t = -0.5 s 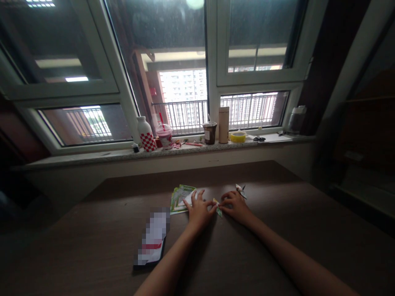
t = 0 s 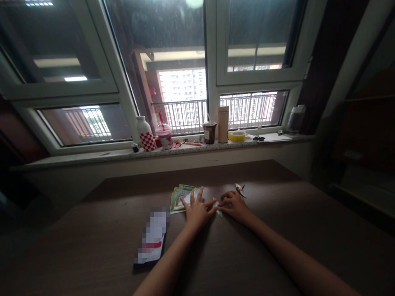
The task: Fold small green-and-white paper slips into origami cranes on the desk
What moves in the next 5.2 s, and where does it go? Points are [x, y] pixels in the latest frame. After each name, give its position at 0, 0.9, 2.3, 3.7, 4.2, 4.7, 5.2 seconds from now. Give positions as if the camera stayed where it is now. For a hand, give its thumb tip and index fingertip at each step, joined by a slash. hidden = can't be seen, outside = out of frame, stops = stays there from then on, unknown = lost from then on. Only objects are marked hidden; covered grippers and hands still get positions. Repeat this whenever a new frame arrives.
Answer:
left hand: [217, 208]/[216, 200] [217, 208]/[212, 196] [216, 210]/[215, 208] stops

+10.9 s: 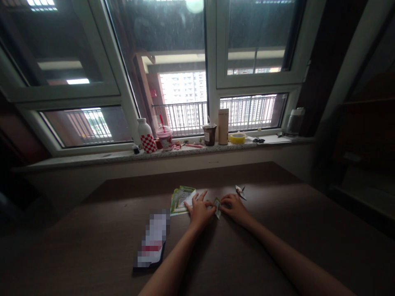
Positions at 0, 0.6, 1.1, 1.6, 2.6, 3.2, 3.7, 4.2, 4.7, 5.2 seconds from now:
left hand: [215, 206]/[217, 208] [216, 210]/[214, 205] [218, 213]/[214, 205] [218, 212]/[215, 205] [216, 206]/[215, 204] [214, 205]/[214, 206] [212, 202]/[212, 203] [213, 202]/[213, 204] [212, 201]/[212, 202] [212, 200]/[213, 201]

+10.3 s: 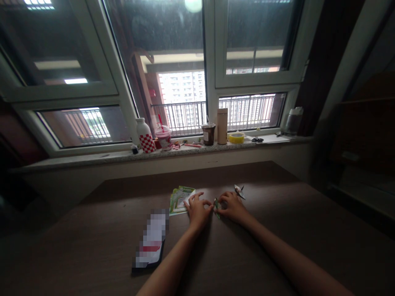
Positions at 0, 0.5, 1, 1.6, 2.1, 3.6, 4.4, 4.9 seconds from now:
right hand: [215, 212]/[218, 205] [218, 215]/[218, 205] [219, 206]/[219, 207] [215, 212]/[219, 207] [214, 214]/[218, 206] [213, 212]/[217, 206] [215, 218]/[217, 206] [216, 221]/[217, 206]

